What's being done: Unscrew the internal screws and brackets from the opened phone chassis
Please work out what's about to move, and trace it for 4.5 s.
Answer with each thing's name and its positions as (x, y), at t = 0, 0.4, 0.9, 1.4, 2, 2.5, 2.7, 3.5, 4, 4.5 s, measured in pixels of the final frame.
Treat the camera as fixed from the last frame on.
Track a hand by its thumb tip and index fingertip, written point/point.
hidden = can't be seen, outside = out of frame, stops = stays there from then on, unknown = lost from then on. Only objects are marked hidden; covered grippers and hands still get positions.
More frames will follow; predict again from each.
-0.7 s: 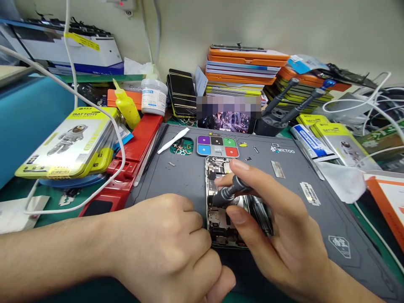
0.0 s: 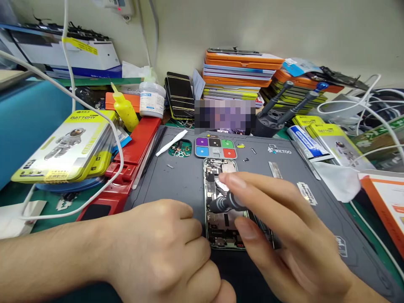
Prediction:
dark gray precision screwdriver: (226, 203) (230, 200) (230, 206) (232, 204) (231, 199) (231, 194) (229, 195) (231, 199) (235, 201) (328, 183)
left hand: (225, 276)/(188, 277) (220, 272)/(188, 277) (225, 272)/(186, 276) (224, 263)/(189, 270) (224, 261)/(189, 270) (217, 193)/(197, 220) (215, 178)/(201, 198) (174, 157)/(167, 162) (185, 171)/(181, 175) (224, 200)/(229, 190)
right hand: (248, 216)/(227, 184) (257, 210)/(232, 184) (256, 216)/(235, 185) (256, 215)/(237, 181) (246, 215)/(236, 176) (237, 210)/(236, 169) (236, 210)/(237, 170) (237, 213)/(235, 173) (238, 219)/(237, 179) (318, 181)/(336, 137)

